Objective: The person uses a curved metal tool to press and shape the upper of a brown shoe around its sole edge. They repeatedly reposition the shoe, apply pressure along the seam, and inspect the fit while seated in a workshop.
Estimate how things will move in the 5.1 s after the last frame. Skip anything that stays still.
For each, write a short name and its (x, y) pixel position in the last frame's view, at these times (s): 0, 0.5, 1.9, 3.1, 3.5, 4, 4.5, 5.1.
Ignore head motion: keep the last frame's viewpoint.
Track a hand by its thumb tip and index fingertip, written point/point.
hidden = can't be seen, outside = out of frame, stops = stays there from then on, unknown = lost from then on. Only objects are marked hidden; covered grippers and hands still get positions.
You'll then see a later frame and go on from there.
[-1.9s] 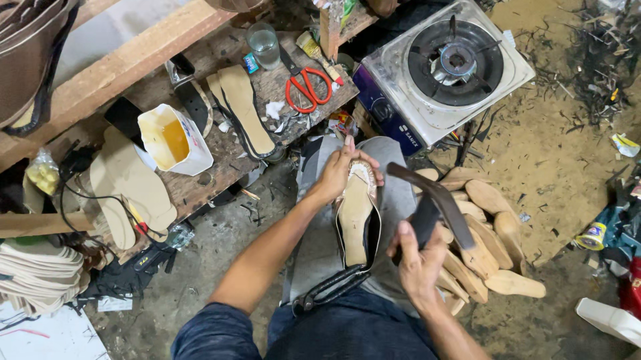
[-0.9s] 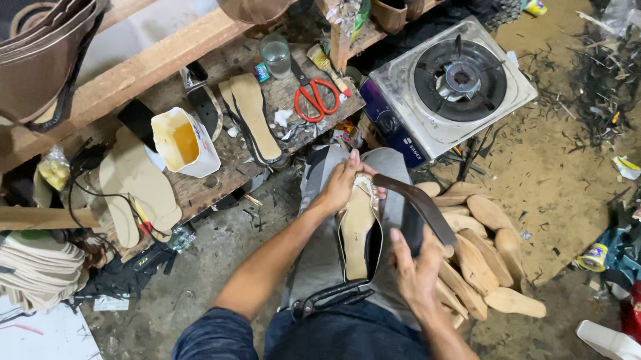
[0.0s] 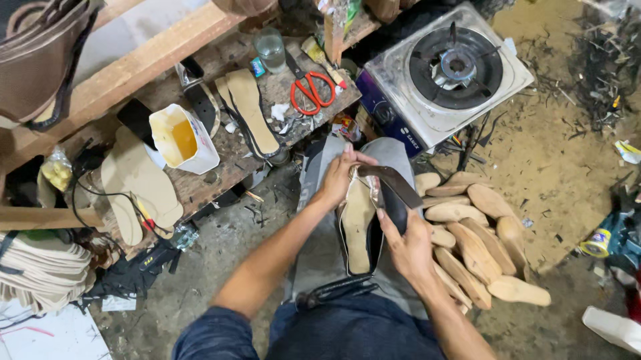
brown shoe on a wooden last: (359, 222) (377, 180) (370, 164) (353, 157) (340, 152) (410, 191) (385, 184) (367, 205)
curved metal hammer with black handle: (394, 192) (504, 190) (454, 152) (467, 163) (404, 269) (444, 286) stops
left hand: (355, 146)/(376, 160) (386, 187)/(389, 156) (376, 155)/(379, 133) (352, 140)/(356, 122) (333, 123)/(340, 112) (359, 132)/(380, 118) (364, 196)/(369, 180) (376, 217)/(365, 152)
right hand: (387, 220)/(394, 212) (469, 216)/(471, 211) (445, 182)/(450, 171) (435, 179)/(424, 188) (415, 274)/(403, 264) (419, 246)/(417, 207) (382, 276)/(390, 278) (372, 199)/(384, 161)

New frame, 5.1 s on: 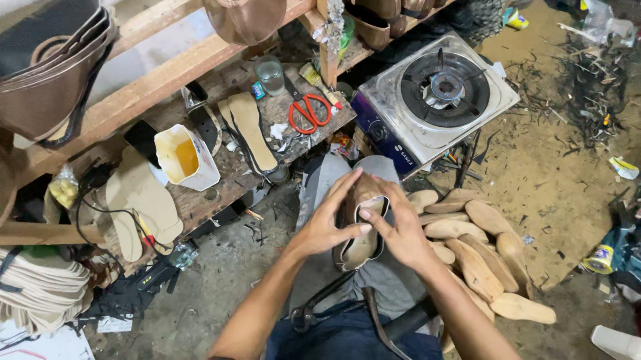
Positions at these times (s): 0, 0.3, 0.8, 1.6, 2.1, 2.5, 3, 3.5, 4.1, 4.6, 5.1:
brown shoe on a wooden last: (362, 220) (361, 223) (363, 219) (376, 221) (365, 230) (362, 236) (361, 245) (365, 242) (364, 243) (357, 242) (366, 244)
black metal pincers: (322, 305) (322, 305) (325, 303) (429, 261) (381, 319) (373, 322) stops
left hand: (370, 232)/(359, 169) (372, 211)/(365, 171) (375, 206)/(374, 165) (382, 235)/(387, 199) (363, 205)/(367, 180) (360, 215)/(361, 189) (363, 237)/(362, 210) (376, 250)/(366, 203) (376, 251)/(370, 208) (359, 232)/(361, 197) (368, 243)/(374, 208)
right hand: (366, 215)/(377, 177) (329, 304)/(333, 289) (325, 309)/(332, 292) (405, 259)/(408, 264) (370, 281)/(369, 268) (371, 271)/(378, 241) (381, 264)/(382, 242) (379, 254)/(379, 263) (380, 238)/(395, 256) (361, 250)/(365, 228) (368, 240)/(373, 205)

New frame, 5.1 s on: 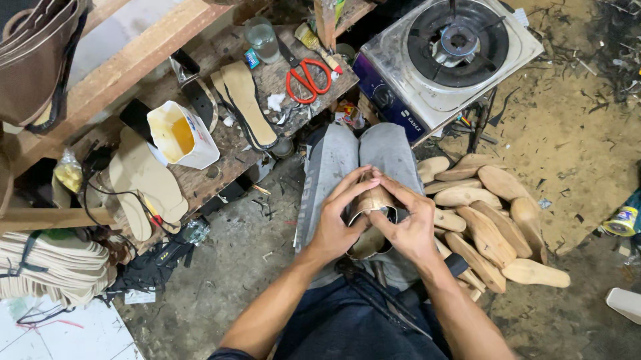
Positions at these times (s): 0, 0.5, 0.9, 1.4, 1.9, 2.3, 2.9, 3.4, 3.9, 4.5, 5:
brown shoe on a wooden last: (371, 215) (375, 189) (364, 195) (361, 196) (370, 215) (350, 172) (361, 157) (366, 159) (371, 155) (370, 152) (370, 147)
black metal pincers: (377, 292) (377, 292) (377, 292) (377, 292) (377, 292) (377, 292) (363, 273) (365, 200) (360, 197) (380, 182) (399, 180)
left hand: (372, 214)/(378, 178) (381, 202)/(375, 169) (374, 219)/(335, 170) (375, 225)/(356, 191) (385, 199)/(384, 162) (332, 159)/(310, 131) (333, 174)/(322, 155) (341, 183)/(347, 163) (344, 181)/(349, 146) (351, 172)/(354, 145) (355, 167)/(362, 134)
right hand: (373, 211)/(377, 175) (385, 202)/(396, 169) (378, 217)/(389, 201) (378, 219)/(388, 203) (378, 175)/(363, 154) (411, 130)/(403, 123) (359, 290)/(364, 282) (360, 215)/(363, 206) (357, 203)/(368, 198) (388, 202)/(393, 191) (402, 196)/(400, 182)

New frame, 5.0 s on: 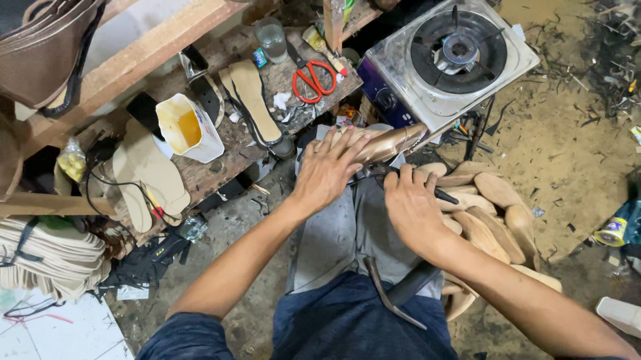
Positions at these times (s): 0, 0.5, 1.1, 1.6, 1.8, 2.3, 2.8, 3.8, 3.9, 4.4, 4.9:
curved metal hammer with black handle: (401, 291) (401, 291) (401, 291) (401, 291) (401, 291) (401, 291) (409, 294) (414, 169) (431, 166) (404, 151) (399, 162)
black metal pincers: (401, 180) (390, 171) (403, 168) (402, 168) (398, 169) (404, 171) (341, 274) stops
left hand: (358, 167)/(366, 135) (361, 166)/(368, 132) (369, 158)/(375, 124) (374, 153)/(381, 124) (372, 154)/(382, 129) (384, 148)/(391, 127) (384, 168)/(389, 130) (366, 173)/(373, 140) (367, 173)/(374, 140) (340, 160)/(338, 130) (338, 155)/(337, 129)
right hand: (403, 196)/(400, 183) (400, 190)/(400, 182) (414, 188)/(414, 179) (407, 185)/(405, 172) (415, 184)/(410, 167) (409, 188)/(401, 179) (420, 295)/(404, 281) (391, 188)/(400, 187) (400, 182)/(408, 177) (392, 175)/(399, 162) (388, 178)/(390, 169)

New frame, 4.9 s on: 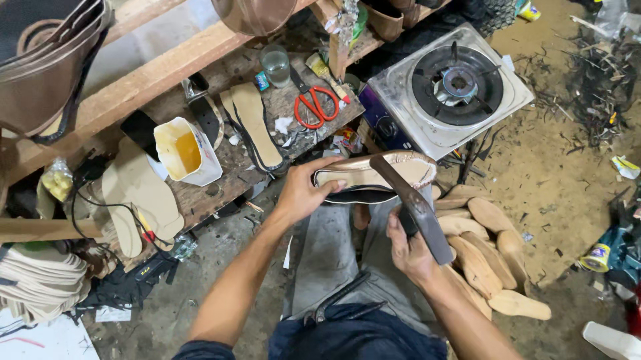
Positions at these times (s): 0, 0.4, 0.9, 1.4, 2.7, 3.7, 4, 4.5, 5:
curved metal hammer with black handle: (412, 210) (368, 193) (389, 196) (468, 186) (413, 320) stops
black metal pincers: (340, 304) (340, 304) (340, 304) (340, 304) (332, 310) (380, 206) (377, 201) (379, 195) (404, 187)
left hand: (340, 184)/(339, 158) (337, 182)/(337, 156) (338, 185)/(338, 158) (337, 186)/(337, 159) (378, 190)/(392, 153) (347, 192)/(363, 168) (352, 182)/(366, 159) (369, 174)/(369, 152) (371, 178)/(380, 147)
right hand: (392, 211)/(393, 202) (358, 210)/(365, 203) (378, 212)/(381, 207) (435, 195)/(437, 201) (344, 336)/(339, 317) (376, 223)/(374, 213) (370, 213)/(376, 210) (376, 210)/(381, 203) (406, 203)/(413, 192)

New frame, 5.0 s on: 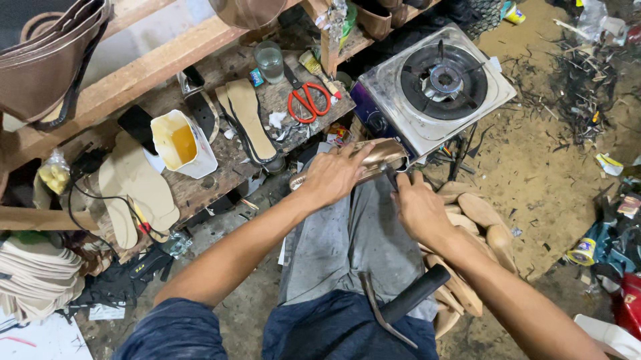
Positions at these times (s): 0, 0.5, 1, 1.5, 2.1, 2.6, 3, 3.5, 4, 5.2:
brown shoe on a wooden last: (356, 164) (354, 163) (360, 165) (360, 169) (359, 168) (363, 173) (377, 230) (483, 70) (474, 57) (357, 173)
black metal pincers: (395, 181) (408, 210) (400, 197) (388, 217) (355, 206) (351, 258) (353, 296) stops
left hand: (362, 171)/(370, 140) (375, 166)/(373, 139) (369, 179)/(371, 141) (342, 198)/(353, 147) (333, 198)/(345, 164) (332, 204)/(341, 174) (321, 221)/(352, 224) (341, 199)/(348, 185) (332, 198)/(342, 187) (327, 208)/(332, 164)
right hand: (396, 195)/(403, 185) (400, 210)/(405, 202) (393, 195)/(401, 183) (378, 210)/(373, 218) (343, 213)/(353, 210) (340, 273)/(342, 262) (385, 232)/(376, 205) (488, 71)/(492, 57) (473, 63)/(485, 36) (403, 190)/(387, 211)

